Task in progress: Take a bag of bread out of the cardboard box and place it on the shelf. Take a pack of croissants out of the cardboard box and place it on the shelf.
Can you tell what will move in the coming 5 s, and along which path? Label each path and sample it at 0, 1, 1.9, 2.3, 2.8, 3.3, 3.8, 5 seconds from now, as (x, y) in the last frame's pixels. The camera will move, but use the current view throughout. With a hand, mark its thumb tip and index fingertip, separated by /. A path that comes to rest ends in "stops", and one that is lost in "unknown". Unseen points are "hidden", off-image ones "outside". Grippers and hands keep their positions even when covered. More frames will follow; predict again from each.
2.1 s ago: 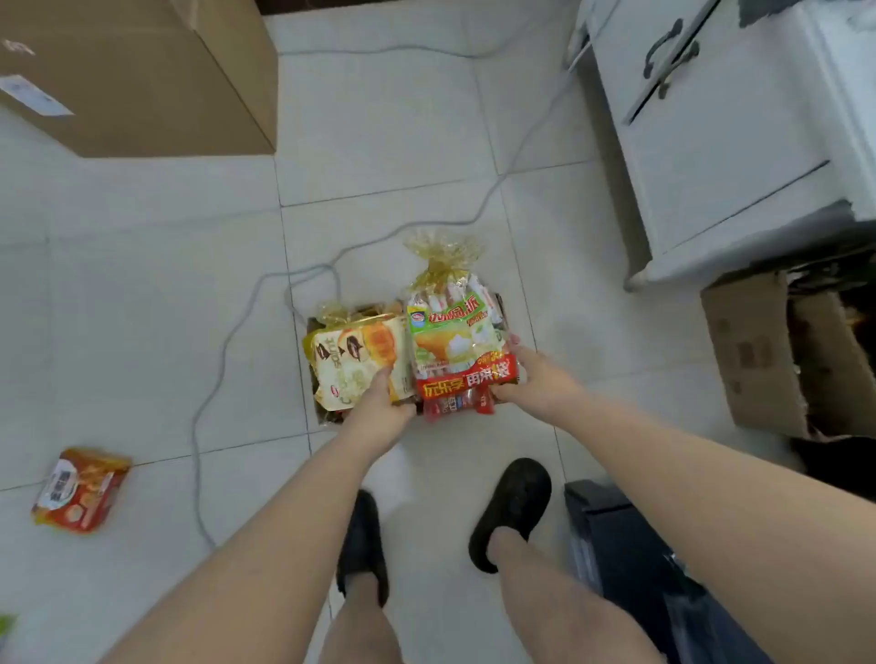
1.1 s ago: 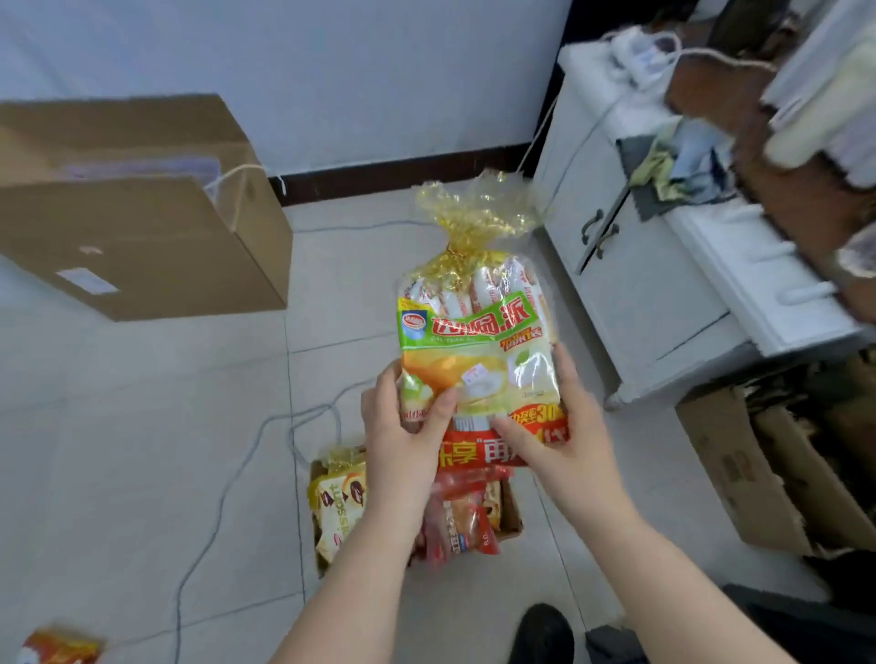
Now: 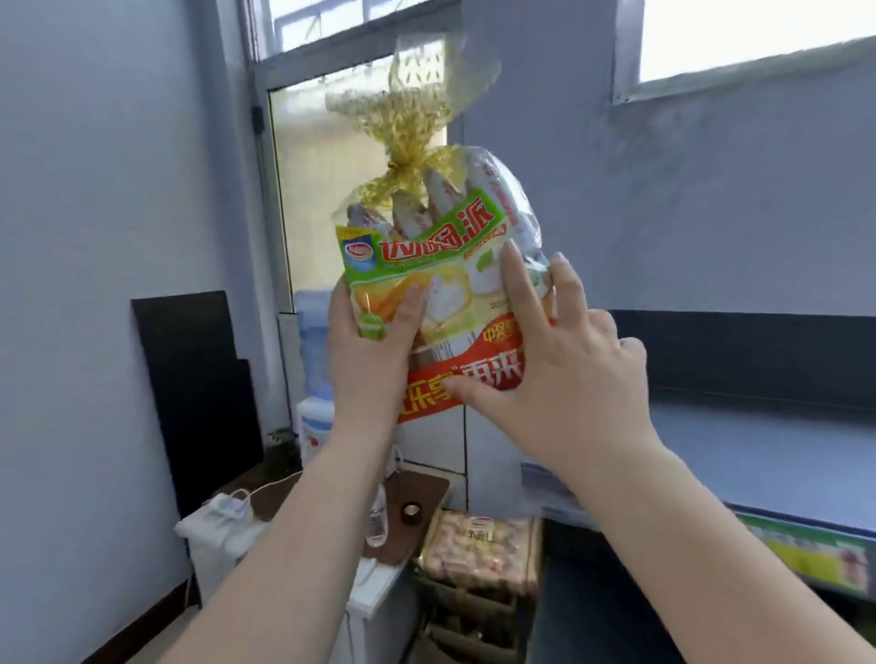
bread bag with gold tied top: (438, 281) (726, 336) (722, 347) stops
yellow croissant pack: outside outside outside outside outside outside outside (45, 556)
left hand: (417, 288)/(389, 270) (710, 341)/(667, 301) (605, 401)/(591, 401) outside outside outside outside outside
right hand: (442, 373)/(514, 234) (705, 386)/(758, 322) (650, 388)/(634, 370) outside outside outside outside (112, 513)/(103, 533)

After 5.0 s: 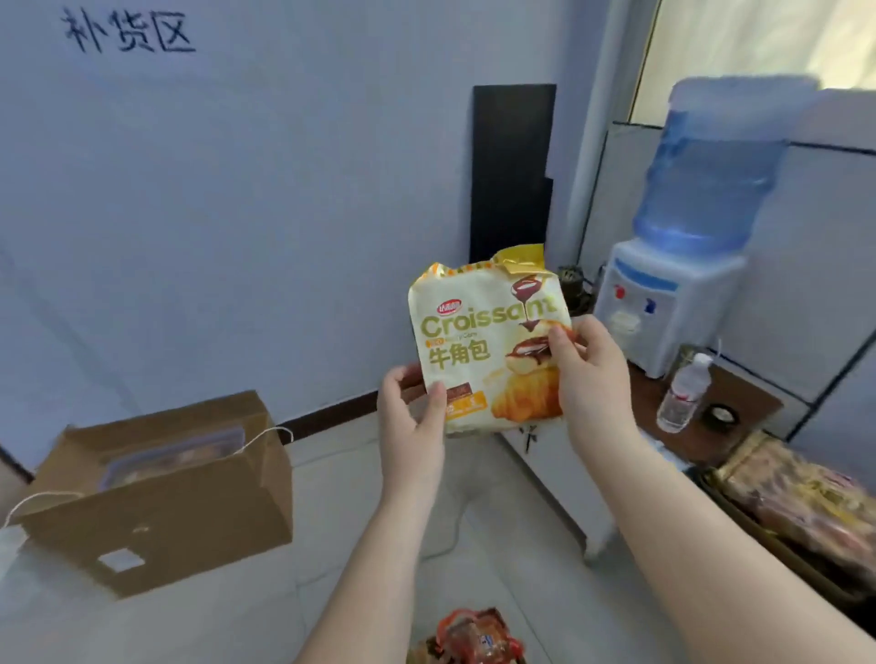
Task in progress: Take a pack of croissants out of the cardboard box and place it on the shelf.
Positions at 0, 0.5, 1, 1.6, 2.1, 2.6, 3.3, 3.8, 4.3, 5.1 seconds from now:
yellow croissant pack: (493, 342) outside hidden hidden hidden hidden hidden hidden hidden hidden
left hand: (439, 379)/(425, 367) outside unknown
right hand: (553, 322)/(548, 342) outside unknown

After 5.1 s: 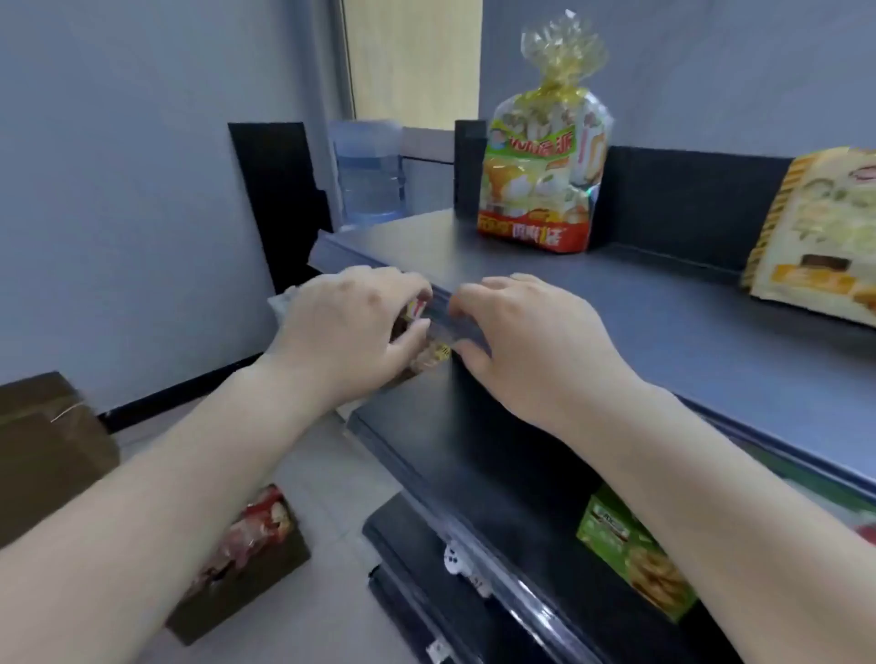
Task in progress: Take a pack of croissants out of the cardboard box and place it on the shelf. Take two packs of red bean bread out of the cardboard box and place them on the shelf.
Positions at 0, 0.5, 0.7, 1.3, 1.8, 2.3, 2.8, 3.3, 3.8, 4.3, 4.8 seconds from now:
red bean bread pack: hidden (248, 533) (248, 533) (248, 533) (248, 533) (245, 531) (234, 535) (207, 517) (134, 337) (129, 212) (151, 197)
red bean bread pack: hidden (251, 498) (251, 498) (251, 498) (251, 498) (255, 502) (247, 500) (231, 490) (180, 314) (184, 224) (143, 212)
left hand: (432, 321)/(422, 309) (83, 502)/(91, 496) (68, 513)/(73, 514) (143, 499)/(145, 500) (228, 529)/(225, 542) (252, 528)/(241, 548) (244, 526)/(231, 547) (208, 511)/(200, 526) (123, 331)/(120, 337) (123, 207)/(119, 188) (131, 177)/(168, 156)
right hand: (449, 319)/(441, 295) (209, 473)/(211, 460) (180, 466)/(185, 458) (204, 457)/(208, 457) (234, 485)/(236, 470) (235, 503)/(257, 486) (237, 502)/(253, 502) (225, 487)/(237, 492) (175, 310)/(202, 318) (179, 204)/(221, 195) (115, 226)/(158, 174)

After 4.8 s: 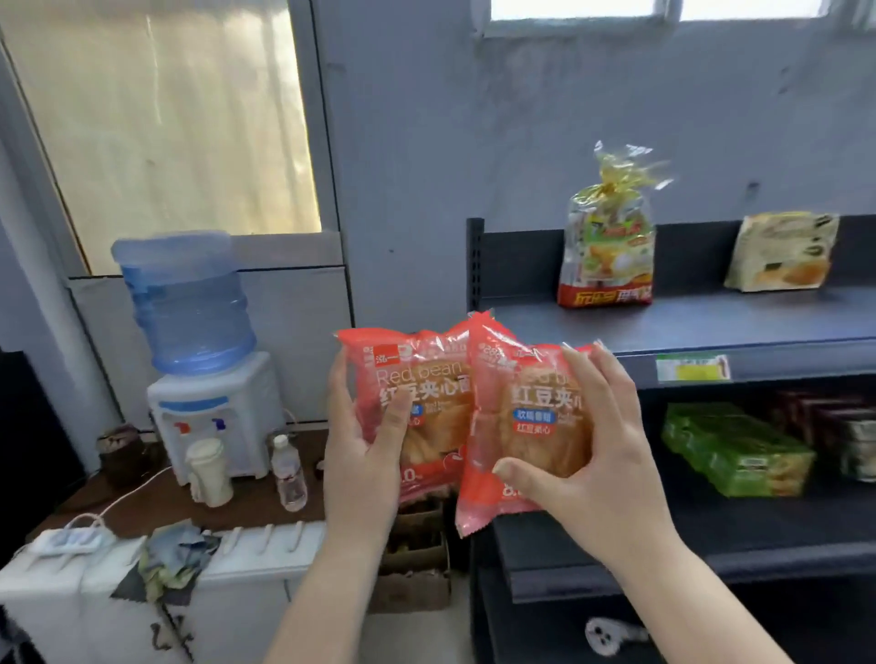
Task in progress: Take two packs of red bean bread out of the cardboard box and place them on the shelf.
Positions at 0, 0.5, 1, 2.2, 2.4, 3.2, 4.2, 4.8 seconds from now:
red bean bread pack: (415, 408) outside outside outside outside outside outside outside
red bean bread pack: (530, 422) outside outside outside outside outside outside outside
left hand: (415, 384)/(357, 333) outside/(852, 269) outside outside outside outside outside outside
right hand: (498, 478)/(555, 345) outside outside outside outside outside outside outside

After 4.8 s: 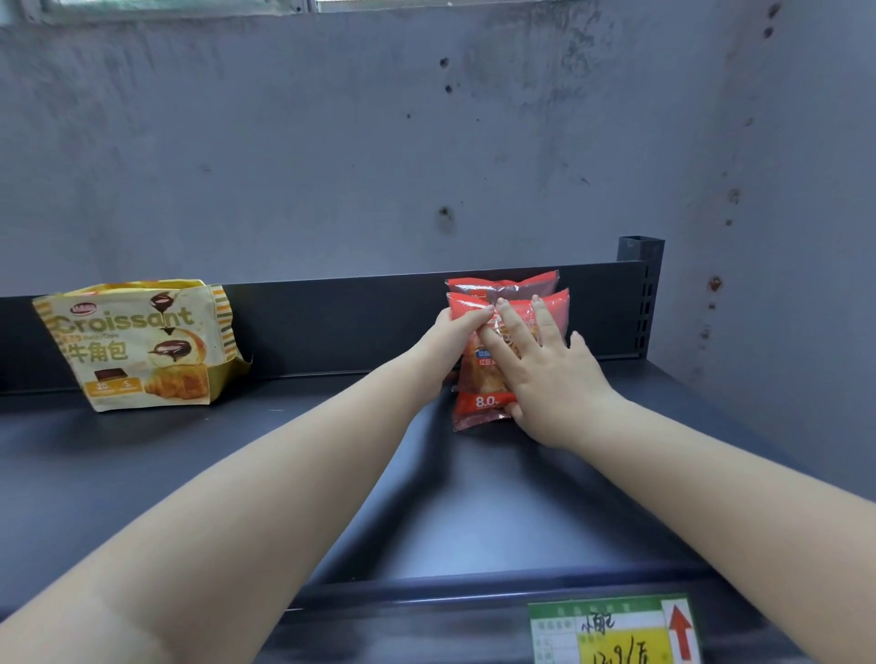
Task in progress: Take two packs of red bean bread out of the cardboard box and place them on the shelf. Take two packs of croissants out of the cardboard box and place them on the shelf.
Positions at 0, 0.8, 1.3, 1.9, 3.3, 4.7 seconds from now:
red bean bread pack: (502, 356) (526, 351) stops
left hand: (496, 311)/(502, 318) (399, 313)/(394, 295) outside unknown
right hand: (502, 401)/(480, 312) (432, 398)/(440, 352) outside unknown

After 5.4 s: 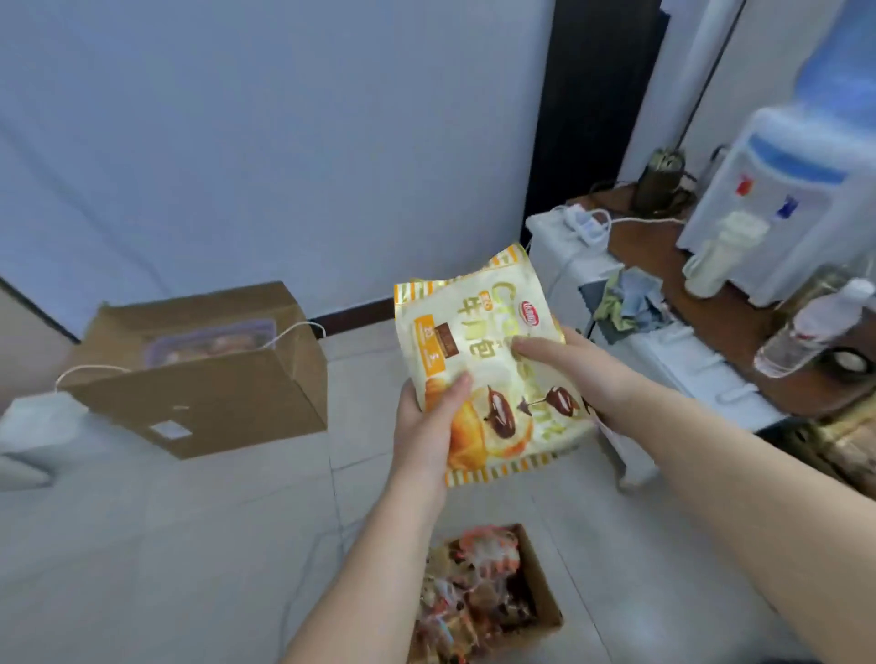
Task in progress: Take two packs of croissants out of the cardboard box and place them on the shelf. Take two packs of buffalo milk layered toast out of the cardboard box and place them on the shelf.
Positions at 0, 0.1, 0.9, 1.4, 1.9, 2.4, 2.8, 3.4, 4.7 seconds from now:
yellow croissant pack: (490, 367) (502, 299) hidden hidden hidden hidden hidden hidden hidden
left hand: (478, 375)/(456, 366) (479, 313)/(456, 301) unknown
right hand: (504, 346)/(511, 336) (536, 273)/(540, 273) unknown

